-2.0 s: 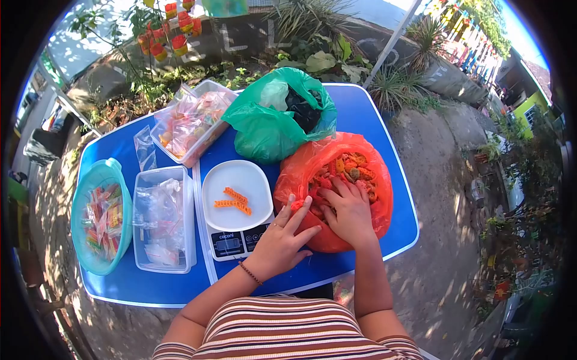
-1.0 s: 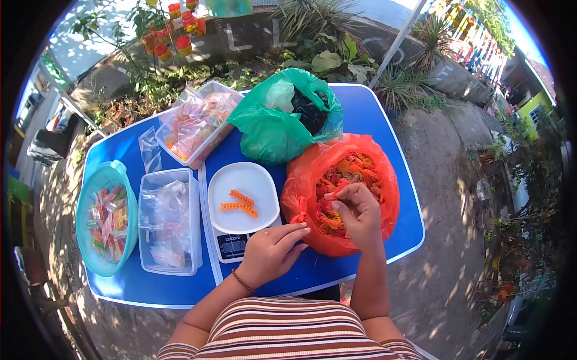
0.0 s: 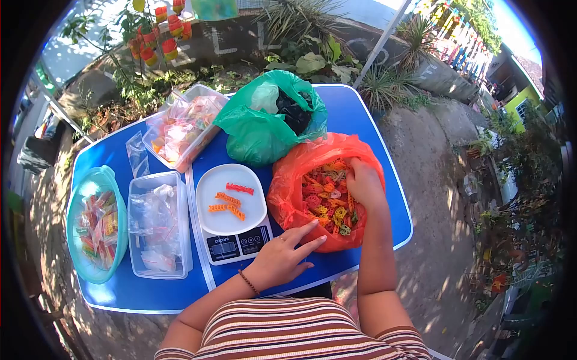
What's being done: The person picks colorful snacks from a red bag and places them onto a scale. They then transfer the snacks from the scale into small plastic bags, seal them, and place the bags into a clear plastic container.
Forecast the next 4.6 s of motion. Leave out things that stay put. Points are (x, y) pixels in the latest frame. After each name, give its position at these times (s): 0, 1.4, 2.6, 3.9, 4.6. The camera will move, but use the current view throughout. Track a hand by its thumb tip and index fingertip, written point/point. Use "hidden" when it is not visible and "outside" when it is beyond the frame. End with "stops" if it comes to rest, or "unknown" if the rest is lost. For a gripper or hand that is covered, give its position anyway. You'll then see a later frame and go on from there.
green ridged snack: hidden hidden (317, 195) (223, 226) (223, 226)
left hand: (311, 267)/(326, 238) (305, 264)/(322, 236) (304, 225)/(297, 200) (229, 256)/(224, 244) (227, 256)/(221, 244)
right hand: (347, 170)/(346, 160) (318, 169)/(317, 167) (331, 201)/(332, 195) (256, 242)/(254, 238) (222, 217)/(221, 211)

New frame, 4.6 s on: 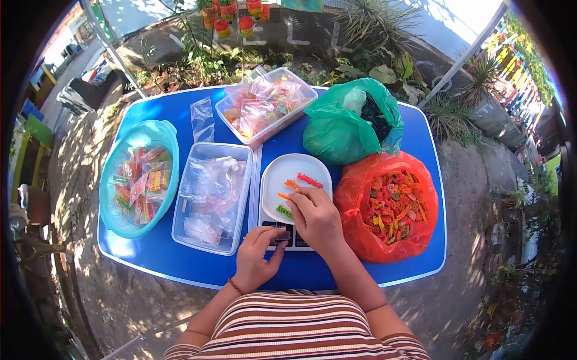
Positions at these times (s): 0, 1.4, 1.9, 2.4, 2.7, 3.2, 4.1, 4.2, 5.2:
orange ridged snack: (287, 197) (300, 203) (300, 203) (300, 203) (300, 203) (300, 203) (302, 204) (302, 208) (293, 238)
small clear plastic bag: hidden hidden hidden hidden (219, 208) (304, 228) (279, 251) stops
left hand: (284, 244)/(283, 231) (286, 254)/(285, 245) (233, 210)/(228, 199) (230, 218)/(227, 210) (228, 207)/(223, 206) (304, 240)/(301, 210) (278, 233)/(284, 231) (282, 237)/(284, 234) (285, 239)/(289, 231)
right hand: (292, 205)/(293, 199) (310, 246)/(309, 242) (283, 244)/(280, 240) (275, 247)/(272, 242) (279, 245)/(276, 242) (313, 235)/(318, 225) (310, 210)/(311, 202) (308, 214)/(308, 205) (298, 219)/(297, 212)

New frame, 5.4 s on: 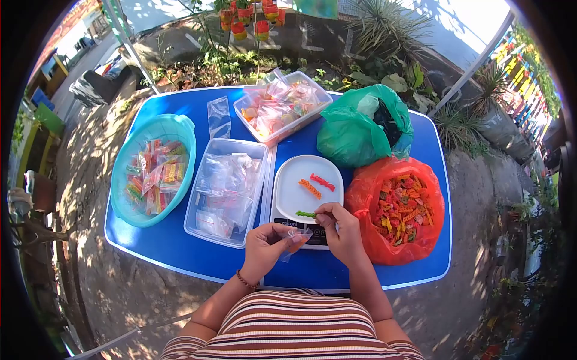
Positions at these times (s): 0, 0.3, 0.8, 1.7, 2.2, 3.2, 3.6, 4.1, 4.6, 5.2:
orange ridged snack: (310, 188) (310, 188) (310, 188) (310, 188) (310, 188) (309, 189) (313, 225) (310, 234) hidden hidden
orange ridged snack: (303, 240) (299, 250) (301, 245) (299, 247) (294, 252) (299, 254) (294, 253) hidden hidden hidden
red ridged snack: (323, 183) (323, 183) (323, 183) (325, 190) (316, 227) (283, 248) hidden hidden hidden hidden
green ridged snack: (307, 214) (314, 234) (296, 243) (293, 245) (290, 248) (292, 251) (289, 253) hidden hidden hidden
left hand: (295, 238)/(296, 229) (302, 239)/(305, 230) (297, 229)/(302, 226) (296, 227)/(296, 219) (296, 235)/(297, 223) (288, 222)/(298, 224) (298, 236)/(296, 229) (297, 233)/(306, 236) (297, 232)/(309, 236) (298, 234)/(301, 232)
right hand: (318, 219)/(317, 215) (329, 228)/(328, 224) (318, 215)/(314, 211) (334, 203)/(334, 196) (337, 231)/(334, 225) (320, 201)/(320, 191) (330, 224)/(324, 219) (318, 237)/(318, 230) (306, 242)/(305, 236) (319, 240)/(323, 235)

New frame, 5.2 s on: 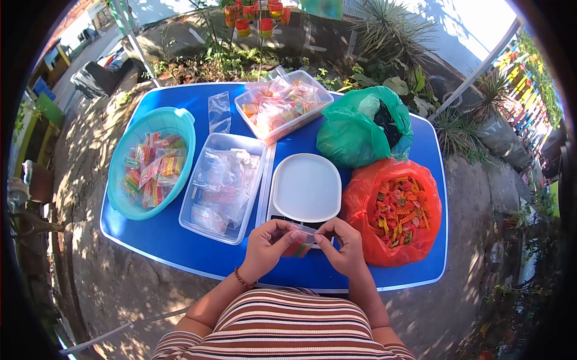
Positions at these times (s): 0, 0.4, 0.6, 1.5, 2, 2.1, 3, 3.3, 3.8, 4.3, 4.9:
small clear plastic bag: (301, 242) (303, 238) (305, 240) (306, 238) (278, 220) (258, 217) hidden hidden hidden hidden hidden
left hand: (295, 232)/(298, 230) (295, 235)/(293, 231) (300, 239)/(299, 238) (303, 241)/(304, 232) (278, 246)/(277, 224) (261, 246)/(256, 224) (185, 216)/(169, 194) (267, 240)/(268, 216) (357, 255)/(375, 238) (353, 246)/(361, 245) (346, 243)/(356, 237)
right hand: (316, 239)/(320, 234) (316, 239)/(318, 238) (310, 241)/(313, 239) (316, 240)/(315, 233) (290, 238)/(287, 223) (279, 236)/(267, 215) (197, 212)/(182, 187) (286, 229)/(285, 209) (393, 237)/(397, 227) (410, 223)/(407, 216) (382, 232)/(382, 224)

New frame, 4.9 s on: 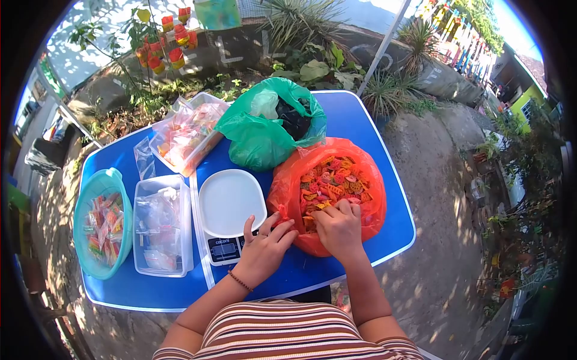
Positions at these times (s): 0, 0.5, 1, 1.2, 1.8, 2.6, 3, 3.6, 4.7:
pair of orange ridged snacks: hidden (332, 192) (246, 215) (232, 204) stops
left hand: (285, 244)/(293, 235) (288, 253)/(296, 237) (239, 242)/(236, 230) (229, 246)/(225, 236) (236, 243)/(232, 228) (302, 247)/(314, 235) (299, 241)/(309, 237) (302, 246)/(310, 241) (302, 248)/(310, 242)
right hand: (318, 221)/(315, 214) (330, 200)/(333, 187) (244, 220)/(244, 211) (229, 211)/(232, 205) (241, 212)/(242, 202) (330, 185)/(334, 172) (313, 200)/(308, 183) (322, 189)/(316, 176) (346, 177)/(349, 166)

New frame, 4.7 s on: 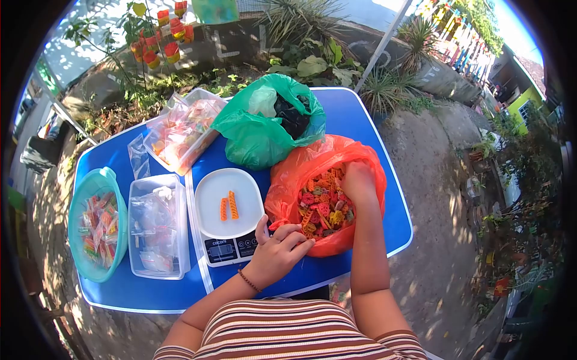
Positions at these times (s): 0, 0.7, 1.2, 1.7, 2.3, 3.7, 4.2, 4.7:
yellow ridged snack: hidden (340, 182) (238, 212) (226, 213) stops
left hand: (301, 249)/(309, 244) (295, 249)/(303, 242) (227, 240)/(222, 226) (260, 244)/(259, 229) (289, 240)/(300, 233) (291, 242)/(303, 240) (293, 242)/(306, 239) (295, 241)/(308, 240)
right hand: (345, 177)/(348, 165) (331, 188)/(337, 174) (235, 214)/(238, 201) (300, 203)/(299, 194) (337, 210)/(336, 202) (320, 195)/(320, 177) (363, 183)/(361, 168) (341, 172)/(347, 161)

